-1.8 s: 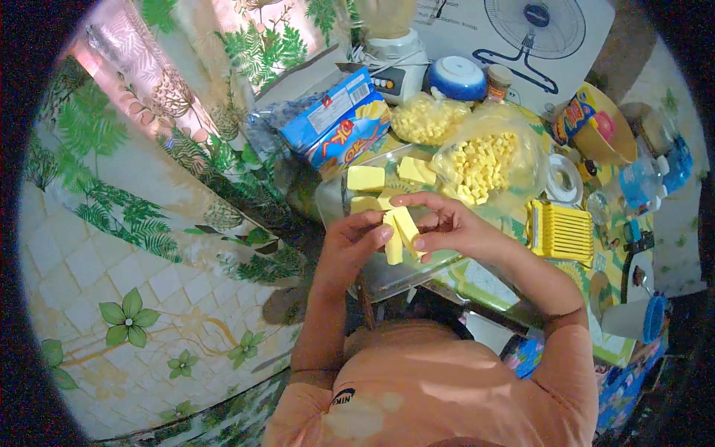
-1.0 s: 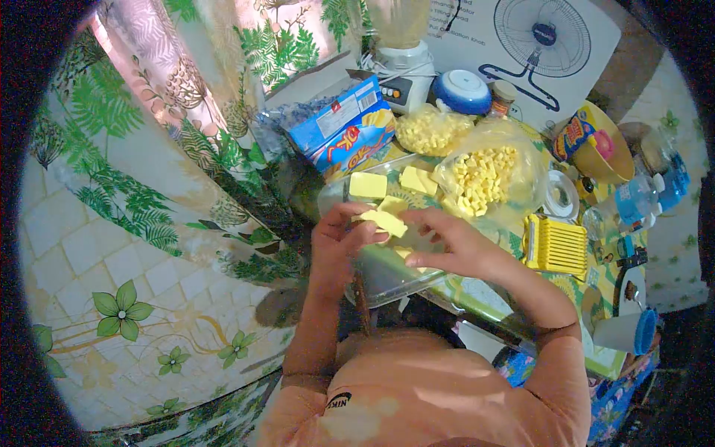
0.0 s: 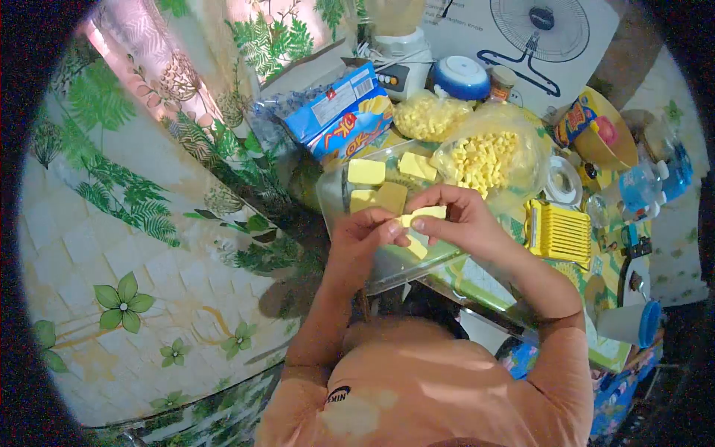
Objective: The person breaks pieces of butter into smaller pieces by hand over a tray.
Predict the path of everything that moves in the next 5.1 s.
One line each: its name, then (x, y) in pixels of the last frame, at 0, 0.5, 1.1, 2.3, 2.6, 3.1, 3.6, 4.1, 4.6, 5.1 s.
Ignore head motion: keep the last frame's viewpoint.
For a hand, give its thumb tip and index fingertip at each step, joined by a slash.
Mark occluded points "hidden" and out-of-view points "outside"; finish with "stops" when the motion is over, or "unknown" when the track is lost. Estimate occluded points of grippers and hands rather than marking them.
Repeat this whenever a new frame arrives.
left hand: (396, 226)/(401, 224) (393, 218)/(403, 214) (404, 223)/(406, 214) (401, 223)/(411, 218) (399, 221)/(408, 218) (400, 219)/(412, 211) (399, 224)/(399, 211) (401, 216)/(408, 205) (398, 227)/(398, 206) (407, 224)/(411, 207)
right hand: (418, 221)/(412, 204) (422, 217)/(416, 206) (419, 222)/(418, 209) (415, 230)/(417, 209) (418, 220)/(416, 206) (429, 208)/(422, 199) (426, 214)/(424, 202) (422, 215)/(422, 202) (421, 220)/(421, 208) (425, 212)/(425, 214)

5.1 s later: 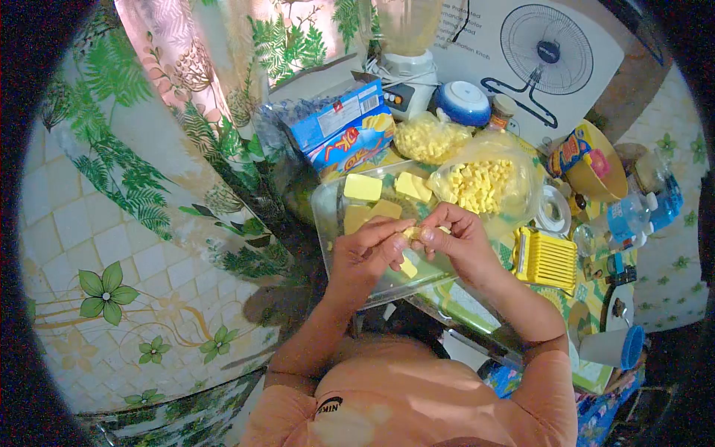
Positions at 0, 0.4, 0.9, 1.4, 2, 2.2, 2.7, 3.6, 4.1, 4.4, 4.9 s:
long yellow butter strip: (419, 232) (415, 234) (414, 238) (410, 240) (417, 240) (425, 241) (422, 240) (424, 240) (479, 185) (493, 174) (446, 209)
left hand: (405, 242)/(409, 226) (402, 243)/(407, 234) (403, 246)/(404, 240) (403, 249)/(405, 241) (399, 245)/(400, 246) (400, 243)/(401, 246) (392, 237)/(399, 246) (390, 228)/(402, 239) (385, 240)/(397, 245) (388, 243)/(400, 244) (395, 247)/(397, 231)
right hand: (423, 233)/(423, 234) (425, 228)/(425, 232) (424, 230)/(422, 237) (420, 229)/(419, 232) (419, 236)/(418, 234) (413, 254)/(413, 241) (412, 253)/(408, 235) (410, 252)/(405, 232) (470, 188)/(469, 168) (480, 176)/(493, 157) (445, 220)/(436, 199)

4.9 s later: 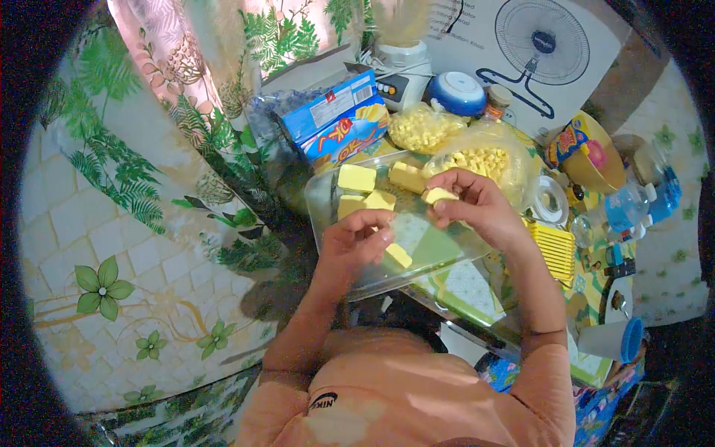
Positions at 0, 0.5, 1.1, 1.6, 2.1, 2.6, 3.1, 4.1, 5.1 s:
long yellow butter strip: (439, 197) (416, 233) (417, 219) (418, 216) (412, 230) (415, 217) (415, 213) (405, 226) (412, 215)
left hand: (388, 236)/(390, 220) (400, 243)/(396, 233) (382, 223)/(396, 221) (375, 217)/(392, 215) (397, 233)/(401, 222) (375, 215)/(396, 212) (376, 217)/(392, 213) (399, 233)/(400, 221) (379, 219)/(393, 218)
right hand: (438, 208)/(429, 186) (416, 246)/(412, 227) (421, 228)/(414, 205) (419, 229)/(411, 209) (410, 245)/(405, 225) (414, 230)/(408, 210) (417, 224)/(410, 205) (408, 239)/(407, 216) (416, 224)/(411, 207)

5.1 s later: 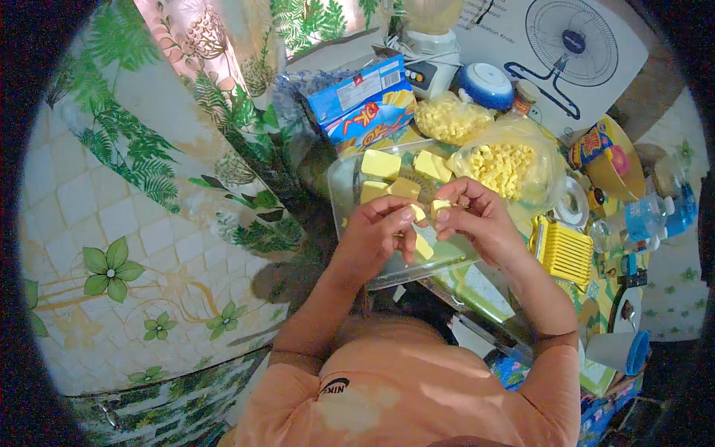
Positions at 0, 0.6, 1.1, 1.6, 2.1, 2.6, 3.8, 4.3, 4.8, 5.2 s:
long yellow butter strip: (440, 207) (435, 207) (445, 202) (461, 218) (461, 219) (461, 224) hidden (467, 225) (469, 222) (472, 220)
left hand: (406, 208)/(420, 209) (401, 213)/(413, 205) (406, 213)/(421, 207) (403, 209)/(416, 200) (416, 215)/(424, 209) (409, 216)/(416, 213) (422, 224)/(436, 213) (393, 198)/(412, 191) (396, 202)/(413, 196) (397, 205)/(409, 194)
right hand: (444, 216)/(440, 198) (441, 215)/(435, 197) (441, 212)/(442, 196) (429, 221)/(431, 212) (429, 220)/(430, 223) (429, 224)/(424, 232) (433, 224)/(433, 211) (437, 220)/(439, 207) (441, 213)/(440, 197) (437, 217)/(439, 201)

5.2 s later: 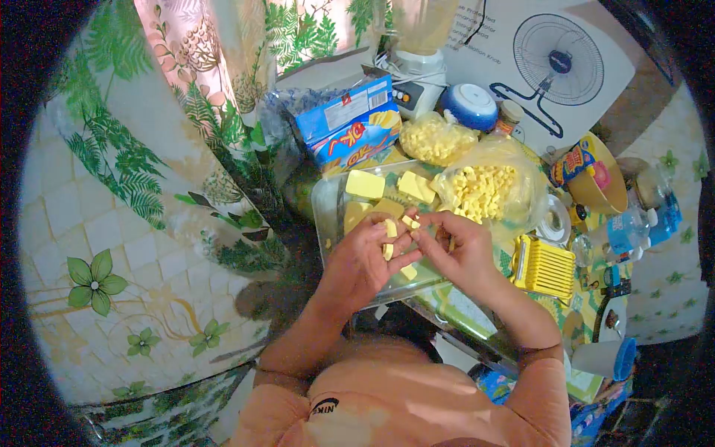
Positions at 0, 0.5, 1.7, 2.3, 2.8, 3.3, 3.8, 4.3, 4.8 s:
left hand: (382, 228)/(394, 217) (390, 236)/(399, 228) (402, 246)/(403, 239) (402, 248)/(407, 244) (401, 247)/(407, 244) (396, 240)/(406, 234) (365, 218)/(383, 207) (406, 225)/(410, 209) (496, 177)/(506, 169)
right hand: (422, 239)/(424, 223) (427, 236)/(427, 228) (415, 247)/(414, 243) (417, 247)/(415, 246) (418, 251)/(418, 248) (423, 234)/(415, 241) (408, 235)/(410, 233) (403, 252)/(408, 244) (405, 250)/(410, 244)

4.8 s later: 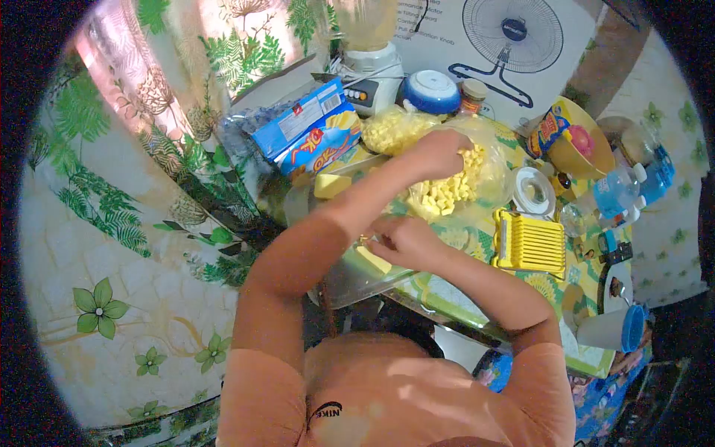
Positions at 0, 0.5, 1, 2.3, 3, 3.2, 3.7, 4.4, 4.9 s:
long yellow butter strip: hidden hidden (378, 210) (372, 219) (366, 235) (367, 243) (366, 242) (364, 242) hidden
left hand: (458, 157)/(469, 148) (400, 169)/(407, 157) (370, 224)/(371, 201) (367, 234)/(368, 215) (360, 241)/(359, 234) (364, 252)/(362, 245) (360, 250)/(366, 245) (355, 240)/(358, 247) (364, 244)/(363, 245)
right hand: (372, 244)/(377, 237) (385, 202)/(385, 214) (387, 210)/(381, 220) (380, 221)/(376, 225) (374, 242)/(373, 229) (374, 248)/(372, 237) (376, 247)/(374, 236) (384, 246)/(374, 236) (387, 247)/(375, 234)

